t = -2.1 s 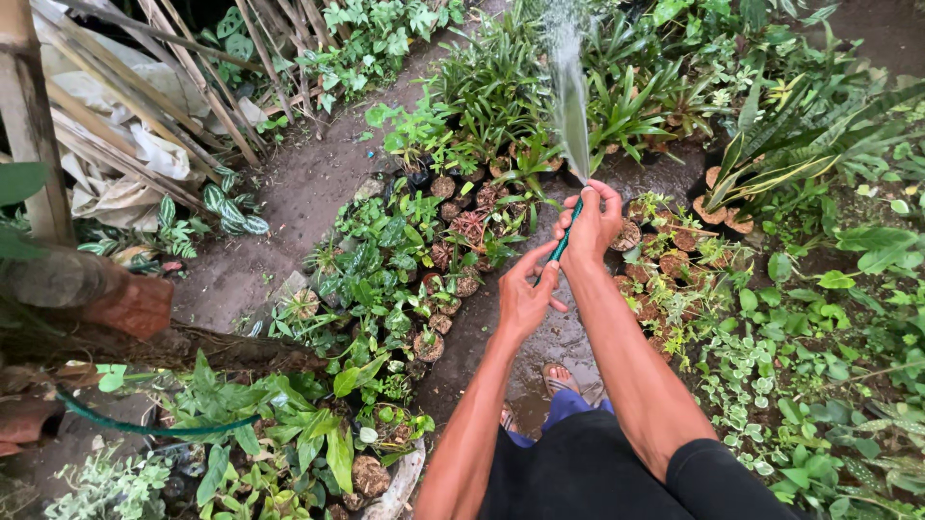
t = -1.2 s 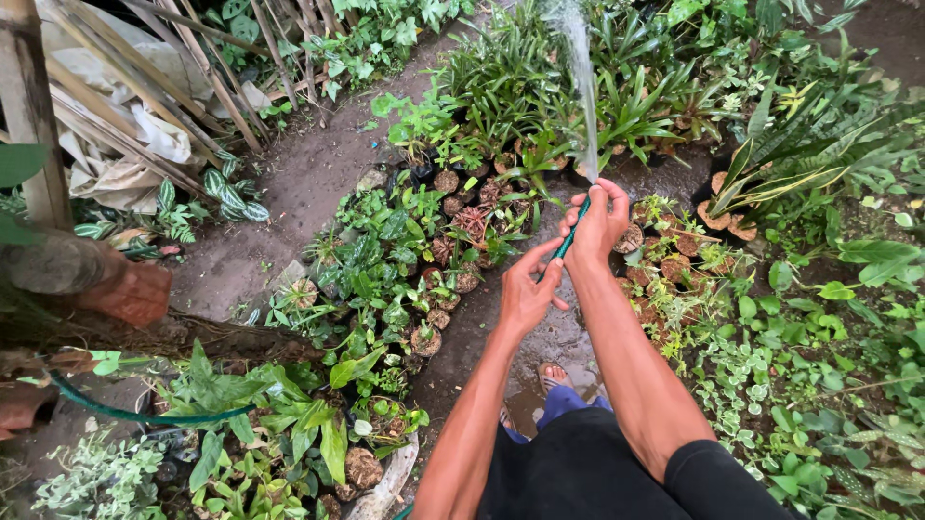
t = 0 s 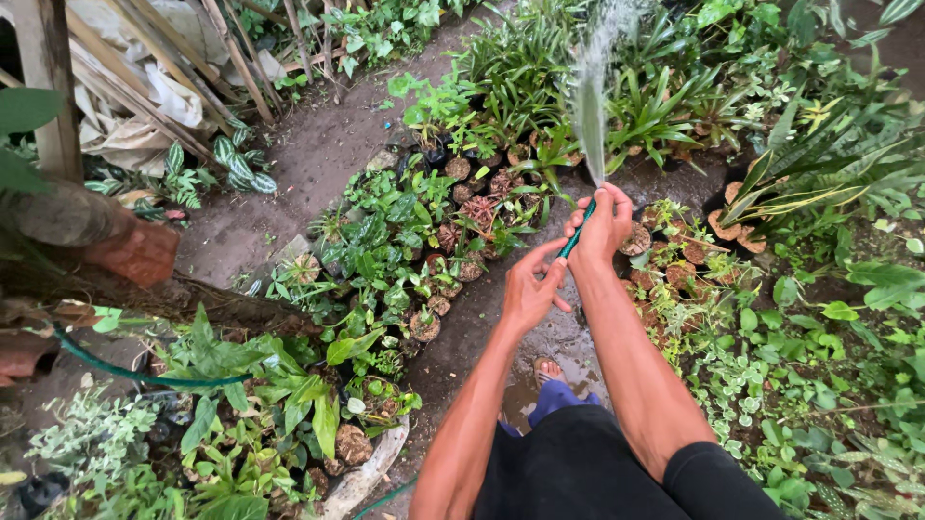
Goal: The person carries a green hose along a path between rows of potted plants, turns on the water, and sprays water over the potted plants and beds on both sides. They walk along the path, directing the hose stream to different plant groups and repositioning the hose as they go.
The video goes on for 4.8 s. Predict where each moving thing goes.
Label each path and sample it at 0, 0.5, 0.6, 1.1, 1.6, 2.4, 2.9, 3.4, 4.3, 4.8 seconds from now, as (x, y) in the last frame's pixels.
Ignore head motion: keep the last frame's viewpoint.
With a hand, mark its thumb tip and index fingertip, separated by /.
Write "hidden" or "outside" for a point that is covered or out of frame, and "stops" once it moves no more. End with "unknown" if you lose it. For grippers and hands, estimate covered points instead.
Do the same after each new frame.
green garden hose: (572, 241) (537, 252) (531, 256) (506, 271) (516, 313) (537, 370) (543, 379) (550, 373) (572, 382) (585, 365)
left hand: (564, 263)/(566, 237) (530, 272)/(530, 249) (526, 276)/(524, 253) (501, 291)/(499, 272) (516, 329)/(515, 312) (540, 374)/(539, 363) (545, 387)/(547, 378) (550, 377)/(551, 365) (581, 386)/(577, 368) (596, 368)/(594, 351)
right hand: (602, 191)/(606, 186) (556, 200)/(560, 195) (549, 205)/(551, 200) (516, 225)/(518, 219) (524, 267)/(525, 268) (533, 341)/(538, 354) (535, 346)/(529, 355) (548, 344)/(542, 346) (575, 342)/(573, 337) (598, 320)/(597, 318)

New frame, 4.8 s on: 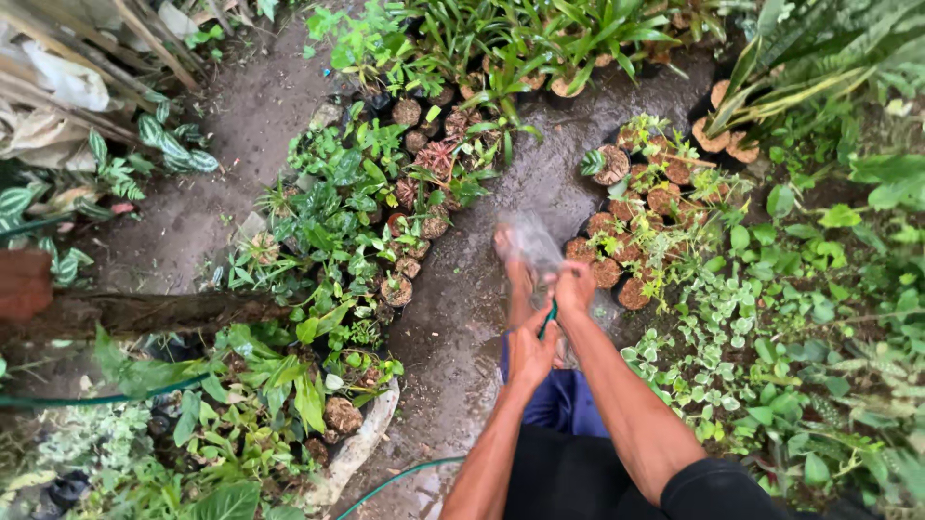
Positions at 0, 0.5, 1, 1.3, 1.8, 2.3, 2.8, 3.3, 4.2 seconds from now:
green garden hose: (548, 318) (492, 279) (412, 294) (407, 292) (492, 267) (544, 278) (534, 276) (546, 284) (583, 286)
left hand: (554, 323)/(553, 304) (489, 300)/(486, 273) (407, 315)/(403, 287) (403, 311)/(398, 282) (486, 287)/(485, 249) (539, 301)/(544, 265) (533, 305)/(530, 262) (544, 313)/(546, 275) (579, 314)/(589, 277)
right hand: (562, 266)/(561, 262) (505, 219)/(507, 212) (419, 219)/(422, 214) (414, 212)/(416, 209) (518, 192)/(520, 190) (577, 212)/(578, 210) (551, 203)/(553, 197) (570, 222)/(573, 219) (617, 226)/(619, 223)

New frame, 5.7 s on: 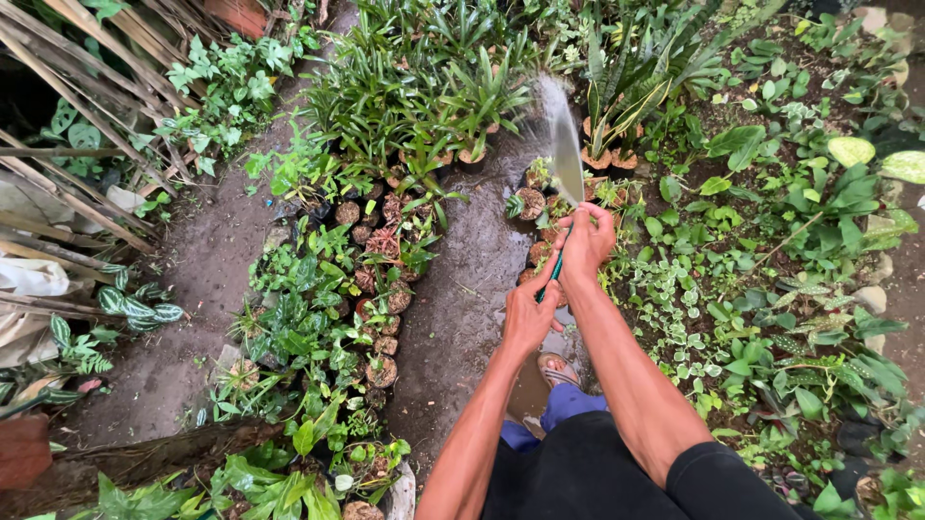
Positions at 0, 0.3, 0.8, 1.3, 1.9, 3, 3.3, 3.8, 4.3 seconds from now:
green garden hose: (556, 269) (555, 267) (553, 266) (545, 262) (526, 260) (470, 303) (451, 335) (394, 411) (383, 431)
left hand: (555, 284)/(558, 250) (554, 282)/(558, 249) (552, 283)/(555, 251) (544, 281)/(544, 247) (528, 277)/(523, 245) (480, 326)/(456, 298) (463, 359)/(438, 338) (405, 433)/(378, 418) (391, 448)/(365, 439)
right hand: (581, 210)/(582, 206) (580, 207)/(583, 203) (578, 207)/(579, 205) (563, 202)/(564, 198) (539, 189)/(539, 185) (445, 244)/(443, 240) (421, 286)/(420, 282) (349, 368)/(348, 363) (335, 395)/(335, 391)

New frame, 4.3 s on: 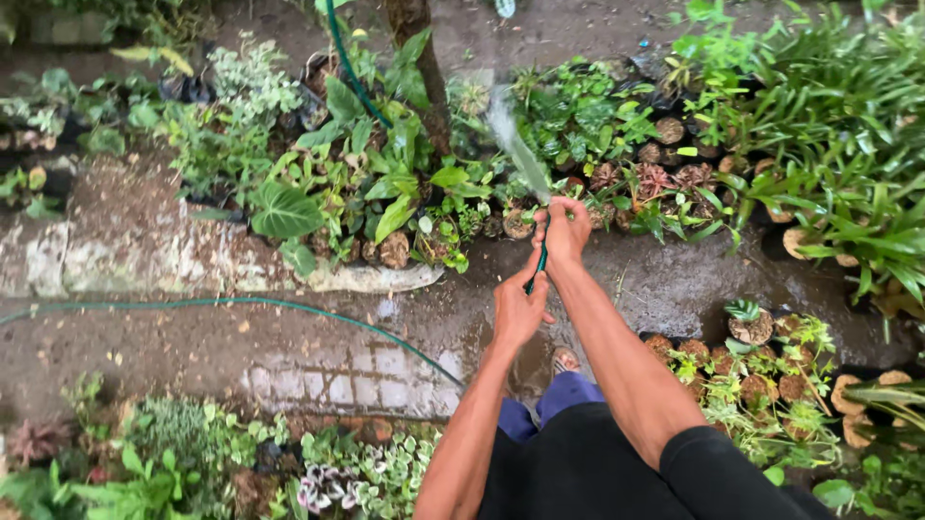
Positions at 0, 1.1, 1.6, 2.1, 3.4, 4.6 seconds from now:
green garden hose: (542, 261) (542, 266) (590, 290) (564, 280) (550, 353) (552, 305)
left hand: (543, 277)/(540, 249) (540, 284)/(539, 253) (569, 331)/(576, 300) (541, 324)/(546, 294) (546, 248)/(547, 244) (549, 322)/(551, 294)
right hand: (553, 203)/(556, 201) (557, 203)/(560, 200) (590, 203)/(581, 195) (566, 205)/(559, 202) (571, 291)/(572, 282) (565, 265)/(570, 258)

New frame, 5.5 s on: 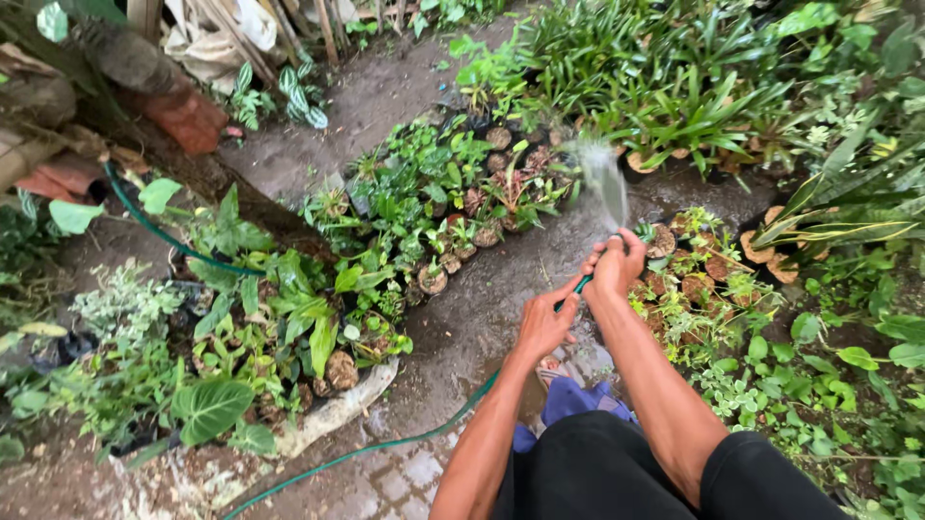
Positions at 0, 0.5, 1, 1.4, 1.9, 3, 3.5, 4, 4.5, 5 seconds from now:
green garden hose: (581, 286) (607, 275) (557, 268) (489, 311) (471, 375) (414, 458) (388, 484) (363, 513) outside (334, 519)
left hand: (575, 297)/(581, 275) (603, 287)/(610, 260) (553, 292)/(549, 268) (492, 331)/(479, 309) (475, 400)/(459, 386) (410, 491)/(393, 478) outside/(363, 506) outside outside outside
right hand: (612, 240)/(622, 231) (658, 220)/(670, 211) (564, 219)/(567, 210) (475, 262)/(473, 256) (446, 336)/(443, 331) (386, 414)/(385, 408) (362, 431)/(361, 424) (330, 469)/(328, 461) (301, 480)/(298, 471) (299, 477)/(297, 469)

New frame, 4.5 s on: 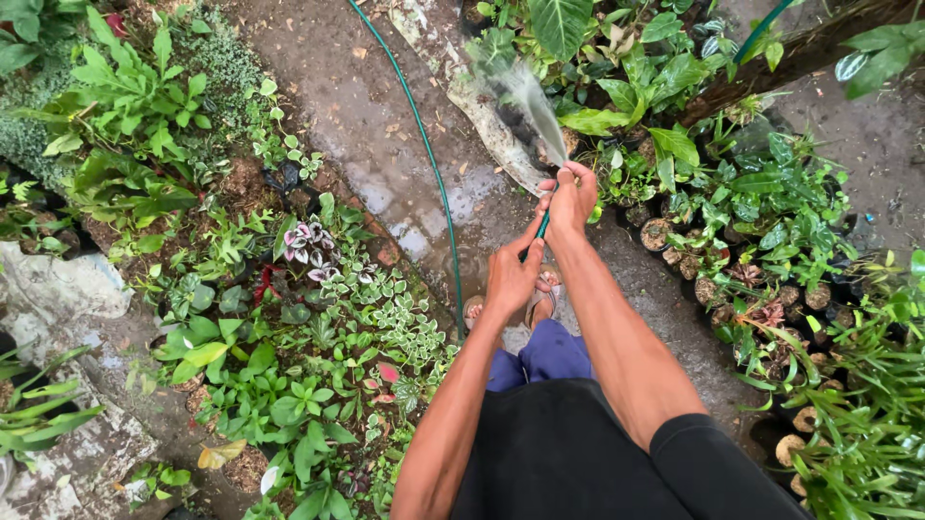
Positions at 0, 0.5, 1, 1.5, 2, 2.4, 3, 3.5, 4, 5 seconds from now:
green garden hose: (542, 228) (545, 224) (593, 235) (640, 226) (649, 206) (652, 189) (628, 189) (602, 206) (530, 86) outside
left hand: (541, 244)/(543, 214) (541, 238)/(545, 209) (590, 243)/(599, 220) (626, 241)/(640, 209) (636, 221)/(644, 186) (637, 200)/(645, 170) (606, 201)/(619, 159) (443, 225)/(429, 221) outside outside
right hand: (563, 172)/(568, 165) (565, 168)/(570, 163) (631, 193)/(635, 185) (672, 195)/(675, 186) (673, 180)/(671, 175) (673, 172)/(672, 166) (669, 164)/(671, 160) (760, 126)/(759, 128) (674, 137)/(669, 135) (619, 17)/(615, 17)

